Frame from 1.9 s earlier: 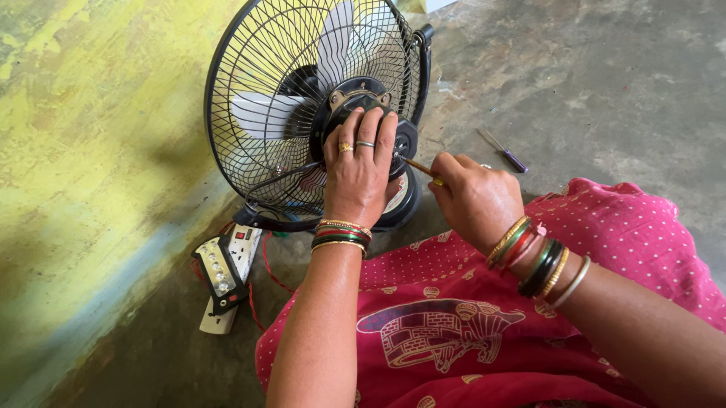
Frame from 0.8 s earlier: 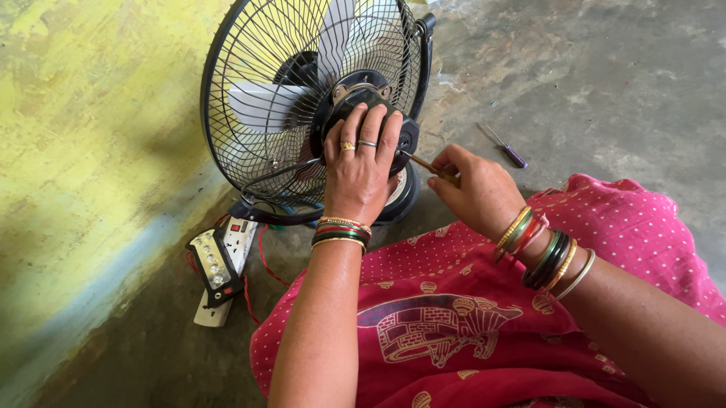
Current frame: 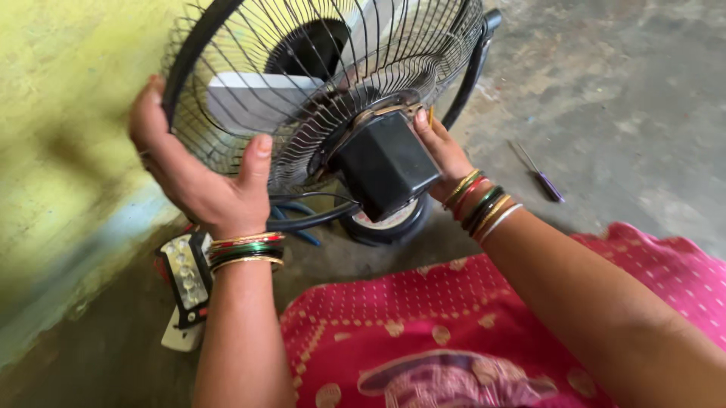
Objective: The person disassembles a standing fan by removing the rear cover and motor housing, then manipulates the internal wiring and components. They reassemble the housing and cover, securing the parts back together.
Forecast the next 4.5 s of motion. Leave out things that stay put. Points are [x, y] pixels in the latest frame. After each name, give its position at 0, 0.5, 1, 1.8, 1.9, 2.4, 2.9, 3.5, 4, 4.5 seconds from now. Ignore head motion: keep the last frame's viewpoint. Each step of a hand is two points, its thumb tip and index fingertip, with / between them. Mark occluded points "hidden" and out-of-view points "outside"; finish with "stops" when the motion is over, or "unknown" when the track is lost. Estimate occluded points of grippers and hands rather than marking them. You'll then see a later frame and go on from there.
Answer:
black table fan: [335, 91] [326, 78] [337, 94] [341, 113] [333, 106] [323, 112] [320, 112] [319, 112] [320, 114] [312, 115]
yellow-handled screwdriver: [431, 116] hidden hidden [528, 119] [518, 120] [501, 189] [488, 183] [479, 179] [434, 167] [445, 164]
black plastic motor cover: [386, 164] [390, 138] [413, 145] [417, 139] [421, 141] [407, 132] stops
left hand: [271, 130]/[156, 91] [272, 91]/[169, 49] [254, 73]/[188, 70] [406, 207]/[385, 112] [420, 210]/[429, 124] [419, 182]/[378, 84] [411, 179]/[380, 86] [412, 171]/[379, 81] [413, 159]/[379, 86] [405, 165]/[379, 89]
right hand: [422, 110]/[402, 111] [415, 122]/[396, 119] [442, 135]/[430, 153] [521, 141]/[516, 100] [519, 146]/[510, 102] [501, 205]/[486, 171] [491, 199]/[484, 162] [482, 186]/[478, 155] [473, 185]/[468, 184] [464, 162]/[490, 166]

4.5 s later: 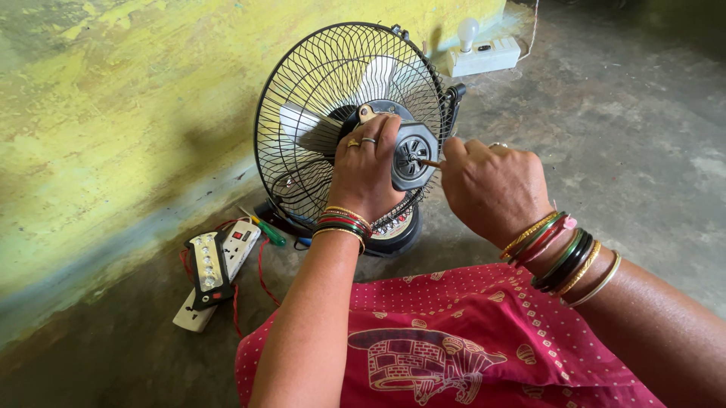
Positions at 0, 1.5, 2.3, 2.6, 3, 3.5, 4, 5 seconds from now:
yellow-handled screwdriver: [434, 164] hidden [456, 183] [456, 182] [456, 185] [469, 200] [446, 201] [438, 211]
black plastic motor cover: [410, 154] [409, 158] [403, 153] [398, 150] [402, 151] [397, 161] stops
left hand: [405, 174]/[396, 117] [415, 193]/[400, 123] [437, 181]/[439, 177] [442, 179]/[436, 174] [448, 187]/[442, 175] [460, 196]/[452, 185] [376, 202]/[404, 215] [418, 191]/[436, 191]
right hand: [447, 164]/[462, 166] [443, 181]/[422, 176] [461, 197]/[482, 180] [467, 203]/[477, 187] [484, 207]/[474, 189] [476, 218]/[484, 192] [473, 233]/[460, 221] [471, 216]/[466, 203]

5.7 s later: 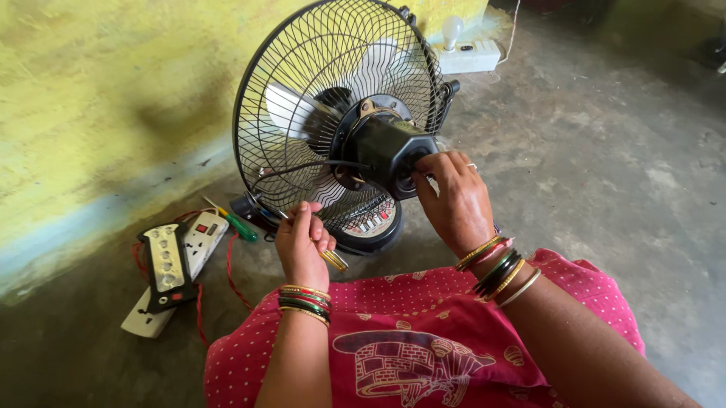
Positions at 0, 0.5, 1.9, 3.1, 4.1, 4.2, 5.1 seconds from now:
black table fan: [344, 122] [343, 123] [351, 122] [346, 121] [328, 137] stops
yellow-handled screwdriver: [322, 249] [318, 248] hidden [375, 270] [375, 269] [375, 267] [380, 256]
black plastic motor cover: [397, 154] [397, 158] [410, 170] [401, 231] [401, 223] [405, 227] [397, 233]
bundle of coloured motor wires: hidden hidden hidden [375, 201] [355, 223] stops
left hand: [303, 205]/[315, 212] [307, 205]/[318, 211] [411, 228]/[379, 185] [358, 236]/[360, 235] [357, 234]/[359, 237] [354, 233]/[358, 238] [348, 237]/[360, 237]
right hand: [418, 179]/[425, 167] [420, 185]/[426, 170] [455, 208]/[442, 190] [443, 247]/[435, 239] [434, 228]/[433, 224] [437, 232]/[436, 226] [402, 274]/[401, 273]

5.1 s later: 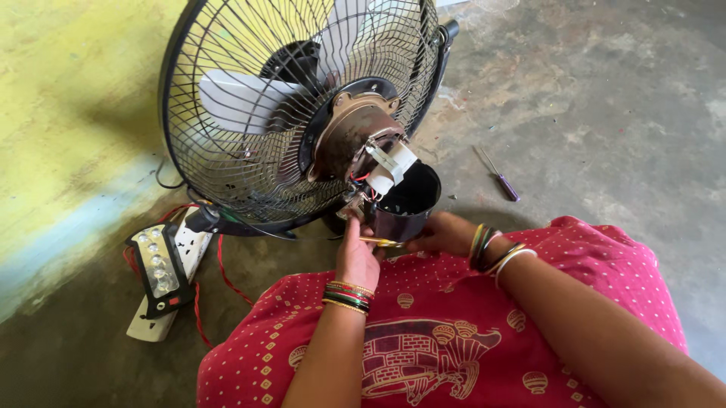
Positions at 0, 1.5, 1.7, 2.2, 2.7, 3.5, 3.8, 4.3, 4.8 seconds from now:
yellow-handled screwdriver: [380, 241] [464, 224] stops
black plastic motor cover: [405, 204] [402, 243] [402, 243] [402, 243] [402, 243] [402, 243] [402, 243] [421, 248] [432, 228]
left hand: [351, 214]/[366, 211] [379, 234]/[365, 203] [374, 233]/[364, 201] [362, 228]/[354, 192] [353, 210]/[356, 205] [335, 214]/[354, 208] [330, 212]/[345, 205] [329, 212]/[345, 208] [352, 218]/[359, 206]
right hand: [415, 247]/[414, 244] [385, 205]/[380, 208] [391, 201]/[384, 203] [399, 205]/[402, 206] [407, 164]/[400, 158] [414, 162]/[411, 165] [404, 202]/[402, 201] [416, 217]/[419, 185] [439, 197]/[419, 188]

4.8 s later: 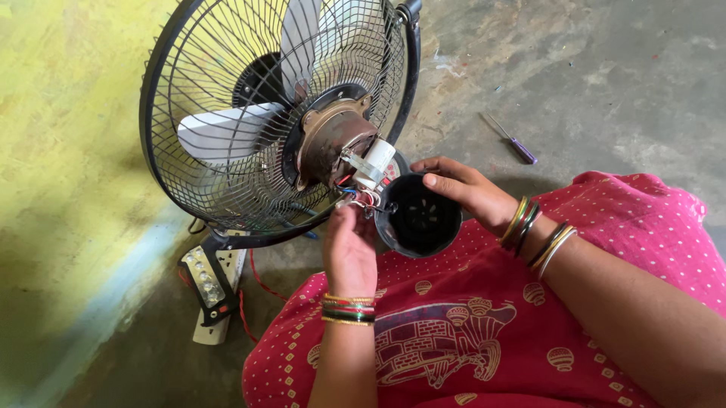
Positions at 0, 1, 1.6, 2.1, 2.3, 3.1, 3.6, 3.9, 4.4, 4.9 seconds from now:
black table fan: [281, 119] [295, 112] [293, 111] [285, 110] [283, 113] [278, 116] [279, 118] [278, 117] [283, 120] [286, 123]
black plastic motor cover: [419, 214] [417, 227] [419, 224] [415, 220] [413, 198] [402, 214] [405, 210] [401, 212] [391, 218] [386, 221]
left hand: [348, 214]/[353, 200] [374, 221]/[373, 209] [372, 225]/[377, 205] [361, 224]/[366, 212] [362, 223]/[366, 209] [367, 213]/[373, 204] [379, 217]/[377, 204] [383, 217]/[376, 206] [376, 216]/[370, 210] [364, 213]/[357, 213]
right hand: [427, 179]/[412, 171] [430, 184]/[413, 188] [428, 185]/[417, 188] [419, 205]/[417, 183] [391, 222]/[389, 206] [389, 218]/[391, 209] [393, 212]/[395, 208] [393, 211]/[392, 206] [391, 211]/[393, 201] [402, 200]/[395, 193]

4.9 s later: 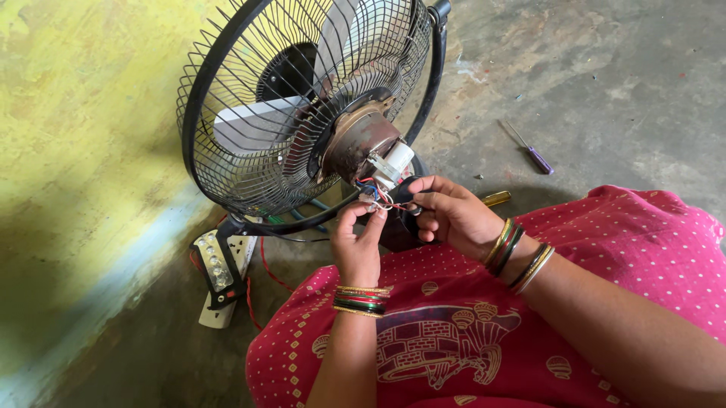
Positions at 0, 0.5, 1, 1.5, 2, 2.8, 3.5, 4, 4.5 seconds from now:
left hand: [382, 208]/[374, 207] [382, 212]/[375, 203] [382, 212]/[378, 206] [390, 221]/[376, 207] [388, 221]/[382, 214] [387, 219]/[381, 212] [366, 215]/[365, 200] stops
right hand: [421, 197]/[413, 190] [420, 211]/[415, 202] [414, 203]/[404, 193] [406, 212]/[410, 199] [401, 219]/[414, 209] [396, 213]/[404, 203] [394, 218]/[402, 202] [396, 216]/[401, 205] [398, 211]/[405, 199]

